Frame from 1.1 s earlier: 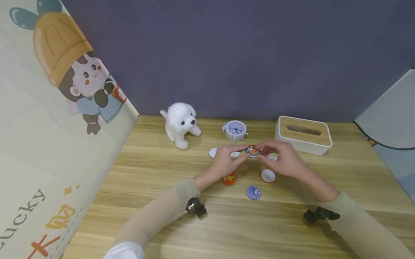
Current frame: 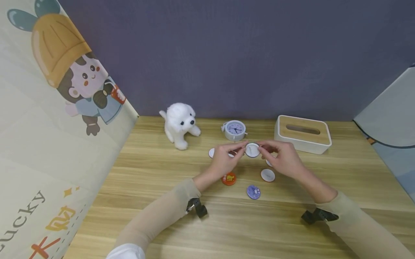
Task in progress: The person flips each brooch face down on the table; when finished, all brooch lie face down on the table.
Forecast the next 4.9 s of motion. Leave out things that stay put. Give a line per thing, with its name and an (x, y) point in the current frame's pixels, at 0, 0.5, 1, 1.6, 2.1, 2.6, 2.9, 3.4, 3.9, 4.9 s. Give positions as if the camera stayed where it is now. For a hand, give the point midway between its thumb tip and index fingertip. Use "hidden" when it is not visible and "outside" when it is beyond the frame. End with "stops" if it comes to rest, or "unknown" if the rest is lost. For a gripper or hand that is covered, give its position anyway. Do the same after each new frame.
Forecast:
teal patterned round brooch: (252, 150) (253, 152) (252, 158) (250, 164) (250, 167) stops
orange-red round brooch: (229, 178) (229, 178) (229, 178) (229, 178) (229, 178) (229, 178) (229, 178) (229, 178) (229, 179) (230, 162)
left hand: (250, 146) (253, 153) (252, 160) (253, 167) (252, 170) (252, 171) (252, 170) (233, 171) (227, 182) (228, 164)
right hand: (260, 148) (260, 149) (257, 161) (254, 167) (253, 169) (254, 170) (254, 169) (242, 170) (233, 179) (233, 166)

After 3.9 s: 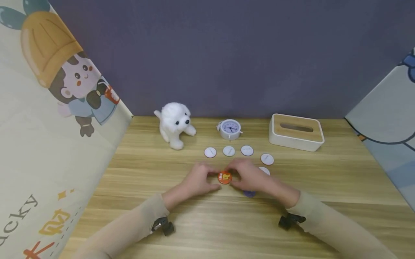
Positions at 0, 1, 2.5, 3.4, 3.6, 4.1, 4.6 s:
orange-red round brooch: (224, 178) (225, 161) (223, 157) (222, 165) stops
left hand: (223, 181) (224, 163) (223, 159) (224, 168) (224, 169) (224, 170) (236, 173)
right hand: (229, 178) (229, 165) (227, 159) (224, 168) (224, 170) (226, 169) (243, 166)

